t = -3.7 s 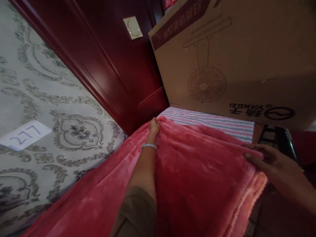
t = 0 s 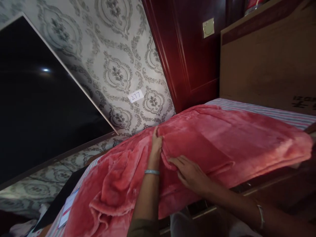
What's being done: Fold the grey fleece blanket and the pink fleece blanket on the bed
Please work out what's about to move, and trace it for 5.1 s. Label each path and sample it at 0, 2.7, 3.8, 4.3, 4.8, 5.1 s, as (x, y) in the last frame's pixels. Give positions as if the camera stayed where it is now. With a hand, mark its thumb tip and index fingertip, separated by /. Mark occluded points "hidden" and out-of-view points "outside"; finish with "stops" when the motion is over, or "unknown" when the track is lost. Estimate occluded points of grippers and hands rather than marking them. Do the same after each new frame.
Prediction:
pink fleece blanket: (165, 165) (163, 165) (177, 152) (213, 140) (205, 145) (200, 149)
left hand: (164, 138)/(158, 127) (159, 149)/(154, 138) (178, 119)/(179, 120) (213, 94)/(213, 90) (217, 109)/(215, 106) (198, 117)/(196, 115)
right hand: (179, 173)/(166, 162) (225, 163)/(216, 152) unknown

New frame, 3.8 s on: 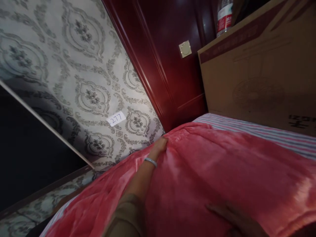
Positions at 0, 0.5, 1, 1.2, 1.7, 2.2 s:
pink fleece blanket: (168, 191) (210, 171) (202, 178) (196, 188) (189, 199) (188, 203)
left hand: (166, 144)/(169, 143) (201, 114)/(201, 108) (209, 130)/(206, 126) (189, 140)/(187, 136) (161, 177)/(160, 167) (145, 199)/(144, 186)

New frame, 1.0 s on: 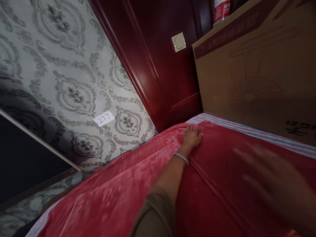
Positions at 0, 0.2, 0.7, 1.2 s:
pink fleece blanket: (190, 184) (183, 196) (174, 209) (172, 213)
left hand: (200, 134)/(198, 129) (180, 143)/(178, 139) (148, 183)/(148, 172) (129, 207)/(130, 192)
right hand: (235, 183)/(223, 162) (216, 198)/(205, 179) (225, 201)/(212, 185) (239, 198)/(223, 181)

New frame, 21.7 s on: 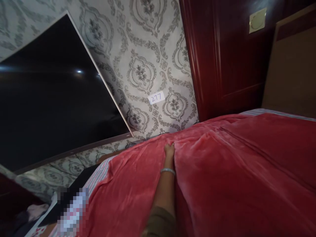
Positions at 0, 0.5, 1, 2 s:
pink fleece blanket: (232, 174) (241, 177) (237, 174) (263, 167)
left hand: (174, 143)/(174, 144) (172, 143)/(173, 145) (174, 141)/(172, 138) (200, 133)/(201, 135)

